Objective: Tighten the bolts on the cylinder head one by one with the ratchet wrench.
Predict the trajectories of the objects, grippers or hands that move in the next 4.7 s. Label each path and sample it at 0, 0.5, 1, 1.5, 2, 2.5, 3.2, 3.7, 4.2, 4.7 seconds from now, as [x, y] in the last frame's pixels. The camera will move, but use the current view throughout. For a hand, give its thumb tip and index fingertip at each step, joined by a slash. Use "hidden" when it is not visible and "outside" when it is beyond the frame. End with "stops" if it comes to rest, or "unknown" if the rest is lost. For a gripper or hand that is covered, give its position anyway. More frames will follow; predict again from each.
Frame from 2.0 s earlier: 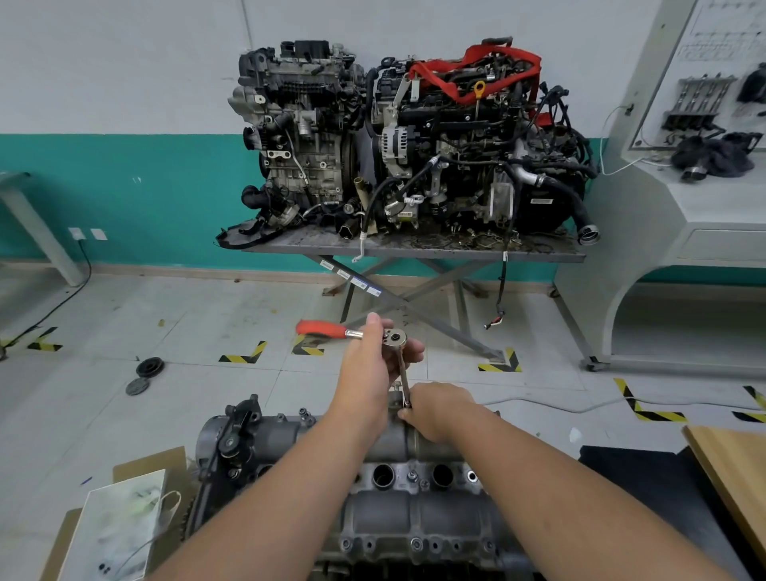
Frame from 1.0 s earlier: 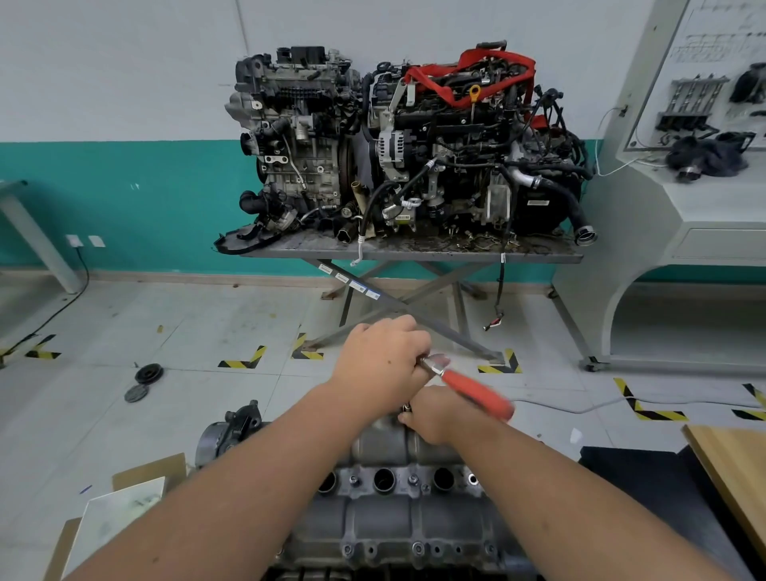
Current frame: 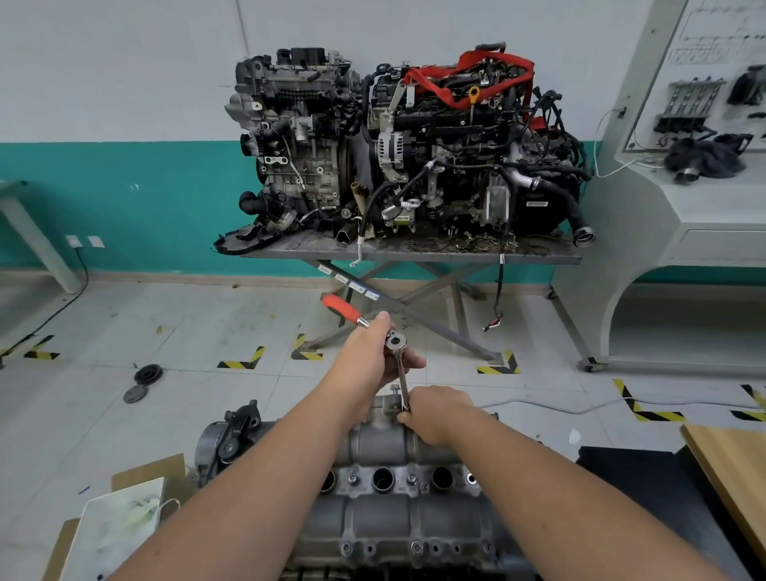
red-handled ratchet wrench with extension bar: [365, 323] [428, 318] [379, 364] [391, 312] [384, 313] [386, 280] [329, 309] [339, 307] [372, 310] [393, 366]
left hand: [382, 317]/[399, 335] [420, 321]/[408, 338] [392, 327]/[412, 312] [401, 308]/[405, 331] [399, 330]/[412, 316] [401, 298]/[420, 276] [345, 327]/[347, 307] [351, 325]/[353, 307] [370, 331]/[378, 330] [392, 369]/[359, 356]
right hand: [400, 410]/[413, 413] [400, 411]/[416, 415] [400, 409]/[411, 414] [395, 412]/[412, 414] [395, 399]/[410, 407] [389, 380]/[408, 399] [348, 399]/[363, 415] stops

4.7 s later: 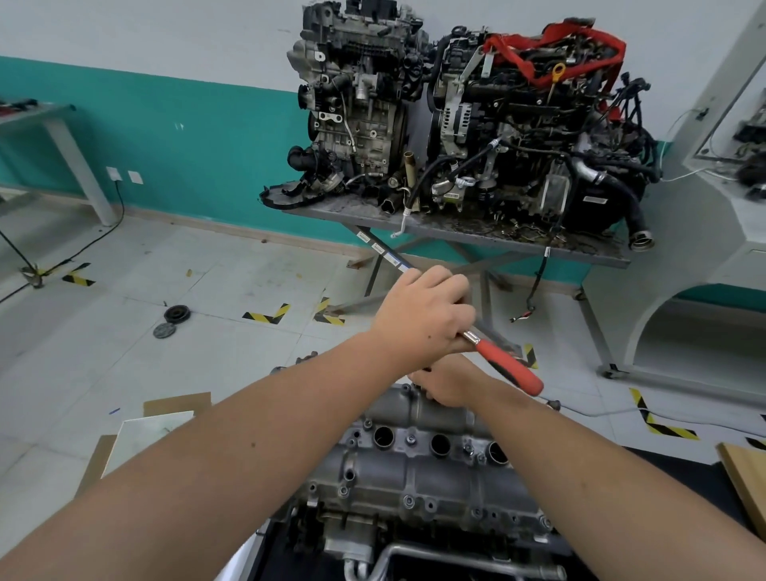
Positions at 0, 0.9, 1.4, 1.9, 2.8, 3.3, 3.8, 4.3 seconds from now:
red-handled ratchet wrench with extension bar: [474, 339] [446, 285] [463, 310] [383, 305] [457, 302] [377, 317] [411, 277] [421, 324]
left hand: [481, 342]/[450, 324] [442, 277]/[462, 299] [424, 370]/[411, 381] [418, 374]/[407, 381] [414, 372]/[407, 384] [414, 373]/[405, 383] [415, 374]/[407, 381] [410, 378]/[406, 385]
right hand: [418, 365]/[425, 380] [420, 302]/[424, 303] [429, 287]/[415, 280] [395, 302]/[402, 289] [431, 273]/[417, 263] [388, 308]/[396, 294] [410, 288]/[401, 294] [407, 297]/[397, 276]

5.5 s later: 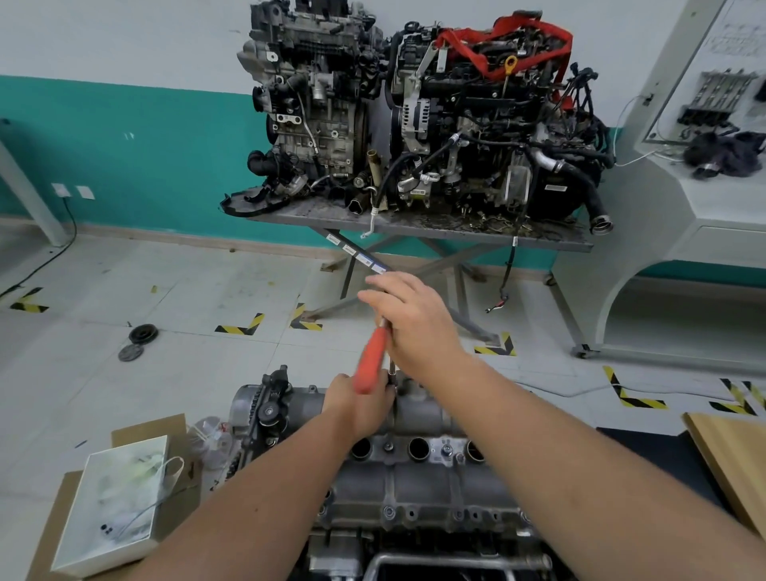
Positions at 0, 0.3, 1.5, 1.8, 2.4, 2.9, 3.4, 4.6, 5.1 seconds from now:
red-handled ratchet wrench with extension bar: [382, 329] [362, 302] [350, 319] [348, 301] [426, 301] [352, 317] [358, 297] [418, 341] [447, 309]
right hand: [383, 309]/[365, 291] [364, 293]/[382, 302] [353, 318]/[349, 284] [357, 293]/[369, 313] [389, 285]/[394, 287] [352, 317]/[366, 300] [366, 299]/[375, 321] [387, 317]/[372, 286] [416, 290]/[395, 280]

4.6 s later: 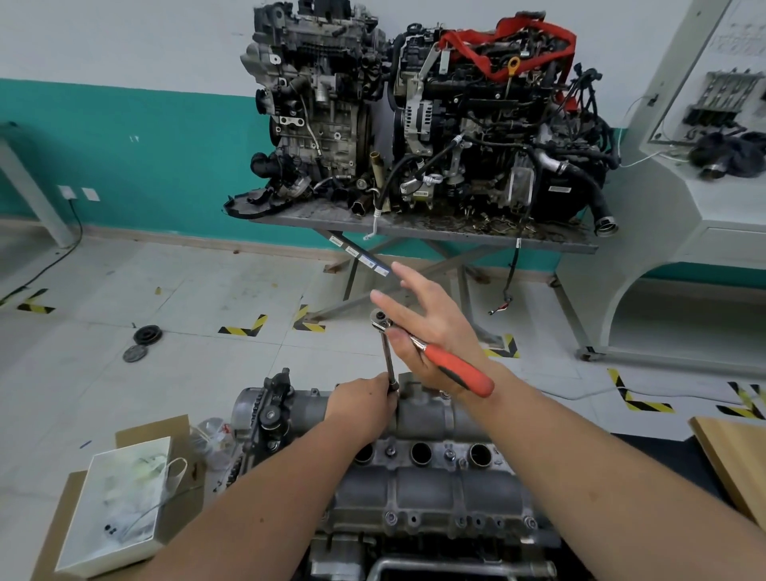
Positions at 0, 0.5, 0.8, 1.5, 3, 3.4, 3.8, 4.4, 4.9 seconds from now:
red-handled ratchet wrench with extension bar: [420, 345] [449, 312] [419, 335] [430, 287] [356, 310] [359, 318] [358, 320] [419, 292] [445, 350]
right hand: [389, 321]/[374, 290] [418, 294]/[397, 283] [398, 310]/[383, 285] [403, 288]/[403, 288] [341, 316]/[378, 332] [384, 328]/[354, 330] [387, 319]/[369, 330] [387, 318]/[401, 315] [419, 312]/[401, 288]

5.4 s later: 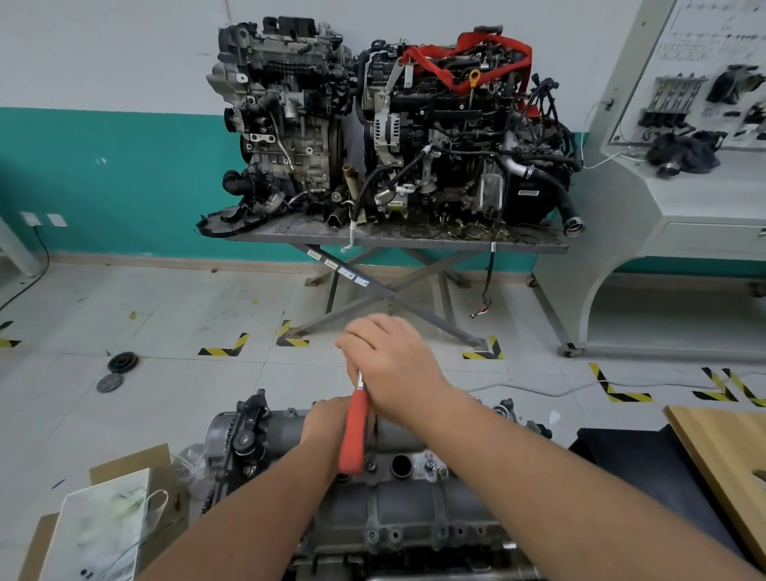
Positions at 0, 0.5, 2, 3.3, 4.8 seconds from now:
red-handled ratchet wrench with extension bar: [360, 387] [332, 319] [337, 343] [335, 340] [348, 309]
left hand: [366, 407]/[360, 410] [353, 386]/[363, 352] [356, 310]/[400, 322] [358, 303]/[392, 310] [361, 301]/[370, 313]
right hand: [361, 346]/[345, 340] [340, 338]/[345, 350] [368, 393]/[368, 411] [359, 395]/[362, 405] [365, 395]/[365, 413]

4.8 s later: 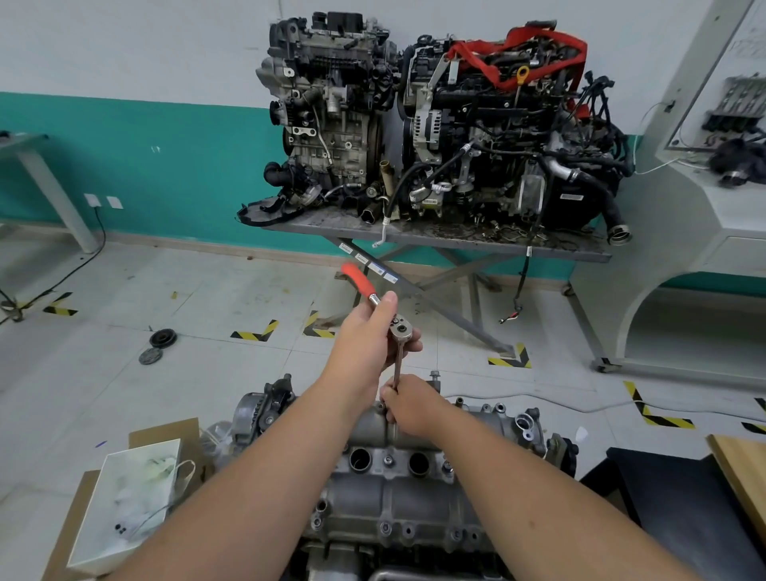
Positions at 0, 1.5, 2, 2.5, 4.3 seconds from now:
red-handled ratchet wrench with extension bar: [377, 302] [385, 301] [437, 372] [354, 348] [359, 324]
left hand: [390, 295]/[399, 307] [404, 306]/[410, 316] [448, 359]/[409, 355] [382, 323]/[423, 322] [378, 302]/[412, 310]

